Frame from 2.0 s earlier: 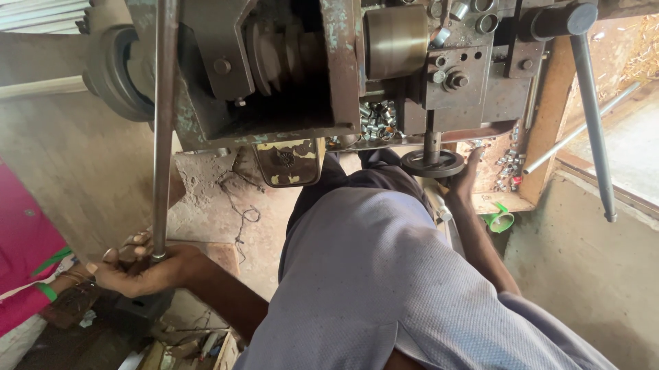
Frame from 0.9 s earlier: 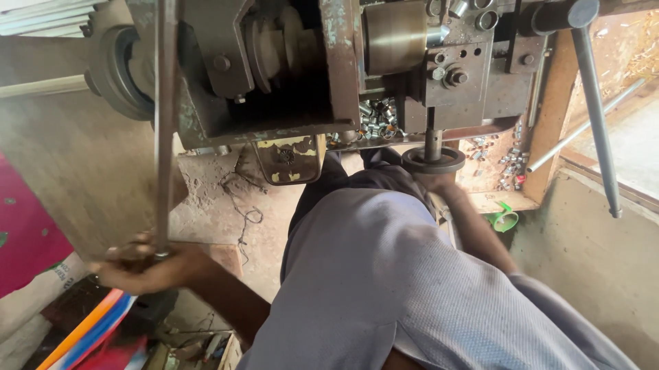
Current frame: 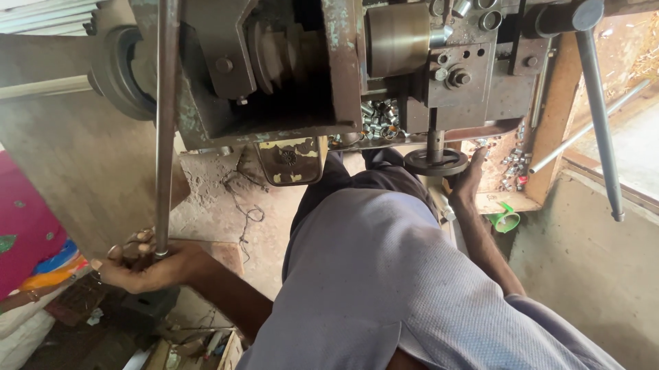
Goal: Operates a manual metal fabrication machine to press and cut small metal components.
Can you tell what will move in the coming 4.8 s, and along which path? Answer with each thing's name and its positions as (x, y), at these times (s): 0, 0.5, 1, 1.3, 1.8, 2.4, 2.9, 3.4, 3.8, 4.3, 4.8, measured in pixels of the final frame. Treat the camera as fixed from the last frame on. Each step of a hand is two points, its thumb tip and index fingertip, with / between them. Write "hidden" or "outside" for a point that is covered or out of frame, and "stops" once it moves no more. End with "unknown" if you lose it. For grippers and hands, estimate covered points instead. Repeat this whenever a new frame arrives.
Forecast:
left hand: (143, 236)/(102, 265) (137, 236)/(104, 264) (135, 241)/(101, 261) (139, 234)/(100, 263) (131, 248)/(94, 259) (130, 251)/(99, 256) (137, 234)/(102, 259) (145, 232)/(106, 262) (141, 233)/(102, 259) (147, 243)/(110, 260) (132, 243)/(98, 258)
right hand: (488, 152)/(449, 152) (484, 149)/(444, 155) (406, 164)/(410, 171) (434, 177)/(421, 179) (409, 169)/(408, 169) (461, 159)/(438, 173) (487, 146)/(447, 154) (479, 154)/(439, 162) (451, 170)/(439, 168) (420, 160)/(416, 159) (414, 164)/(413, 167)

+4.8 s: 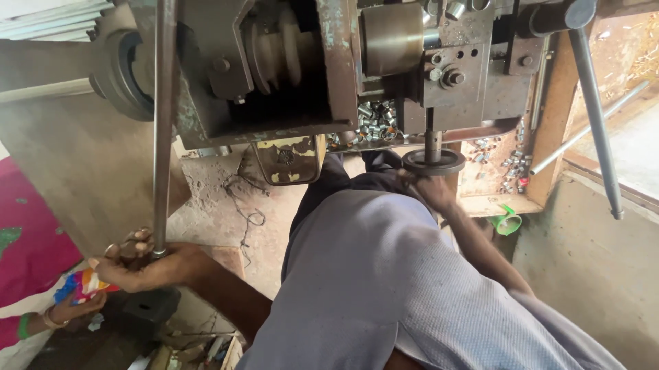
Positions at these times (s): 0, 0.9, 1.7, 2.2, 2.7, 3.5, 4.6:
left hand: (133, 244)/(99, 259) (136, 244)/(104, 253) (145, 235)/(104, 262) (143, 242)/(109, 262) (138, 237)/(100, 260) (124, 263)/(104, 253) (148, 235)/(115, 260)
right hand: (414, 165)/(413, 168) (485, 146)/(447, 156) (445, 184)/(431, 180) (409, 167)/(408, 168) (420, 171)/(415, 177) (484, 146)/(446, 157) (421, 163)/(415, 167)

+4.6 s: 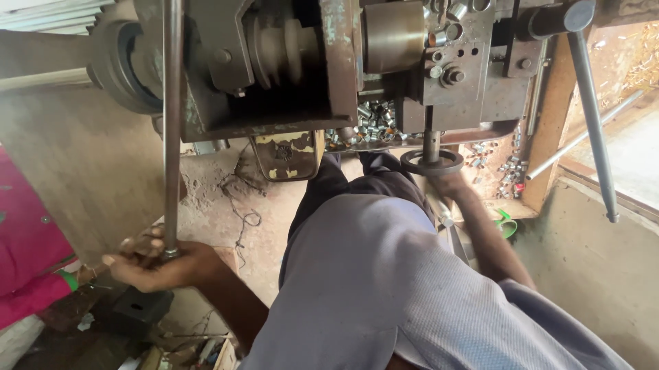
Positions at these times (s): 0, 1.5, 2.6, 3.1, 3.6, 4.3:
left hand: (145, 233)/(110, 258) (132, 231)/(100, 253) (151, 234)/(112, 257) (132, 233)/(97, 254) stops
right hand: (420, 167)/(415, 170) (485, 148)/(444, 157) (410, 170)/(408, 172) (438, 180)/(425, 185) (465, 162)/(443, 177) (481, 150)/(443, 159)

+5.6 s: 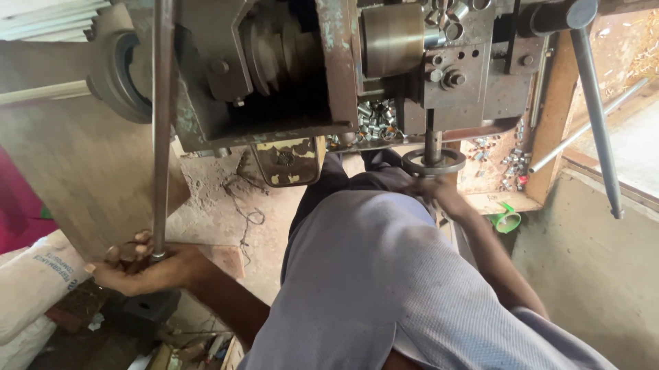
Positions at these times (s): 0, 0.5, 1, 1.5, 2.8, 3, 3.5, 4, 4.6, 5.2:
right hand: (419, 181)/(409, 185) (447, 170)/(431, 176) (483, 151)/(444, 155) (427, 163)/(413, 172) (412, 171)/(409, 174) (460, 161)/(435, 174) (484, 150)/(445, 155) (469, 160)/(437, 166) (407, 175)/(405, 180) (443, 175)/(433, 174)

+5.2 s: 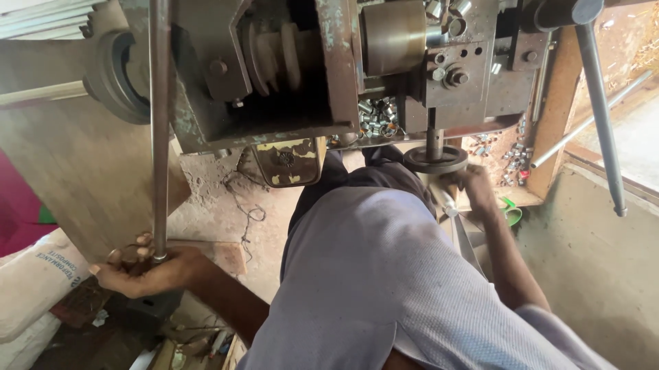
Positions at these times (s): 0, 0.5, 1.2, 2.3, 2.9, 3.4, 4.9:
left hand: (134, 241)/(97, 268) (133, 240)/(96, 268) (135, 237)/(100, 265) (144, 243)/(108, 268) (126, 255)/(97, 259) (136, 240)/(102, 264) (120, 260)/(108, 256)
right hand: (446, 175)/(435, 173) (480, 151)/(449, 154) (484, 150)/(445, 157) (413, 168)/(408, 168) (435, 175)/(422, 184) (486, 154)/(450, 155) (409, 176)/(408, 171)

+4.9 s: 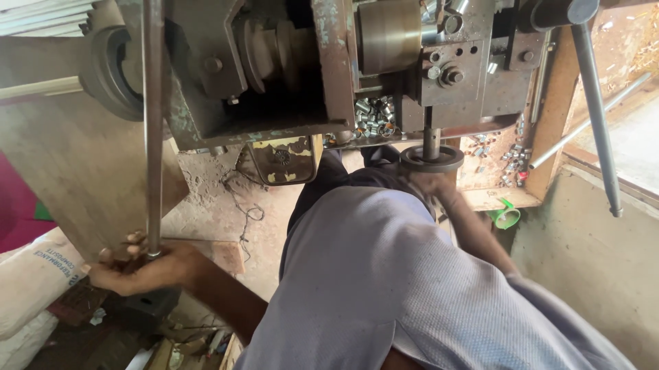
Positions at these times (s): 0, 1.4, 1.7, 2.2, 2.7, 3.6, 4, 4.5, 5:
left hand: (114, 261)/(102, 257) (109, 270)/(97, 257) (126, 250)/(92, 267) (138, 242)/(98, 275) (119, 266)/(93, 251) (121, 253)/(92, 260) (107, 267)/(99, 254) (129, 240)/(93, 267) (150, 241)/(108, 272)
right hand: (408, 171)/(406, 167) (480, 147)/(442, 152) (409, 166)/(408, 181) (406, 169)/(404, 174) (428, 180)/(415, 184) (484, 144)/(448, 150) (480, 146)/(444, 153) (432, 167)/(428, 165) (426, 160)/(415, 157)

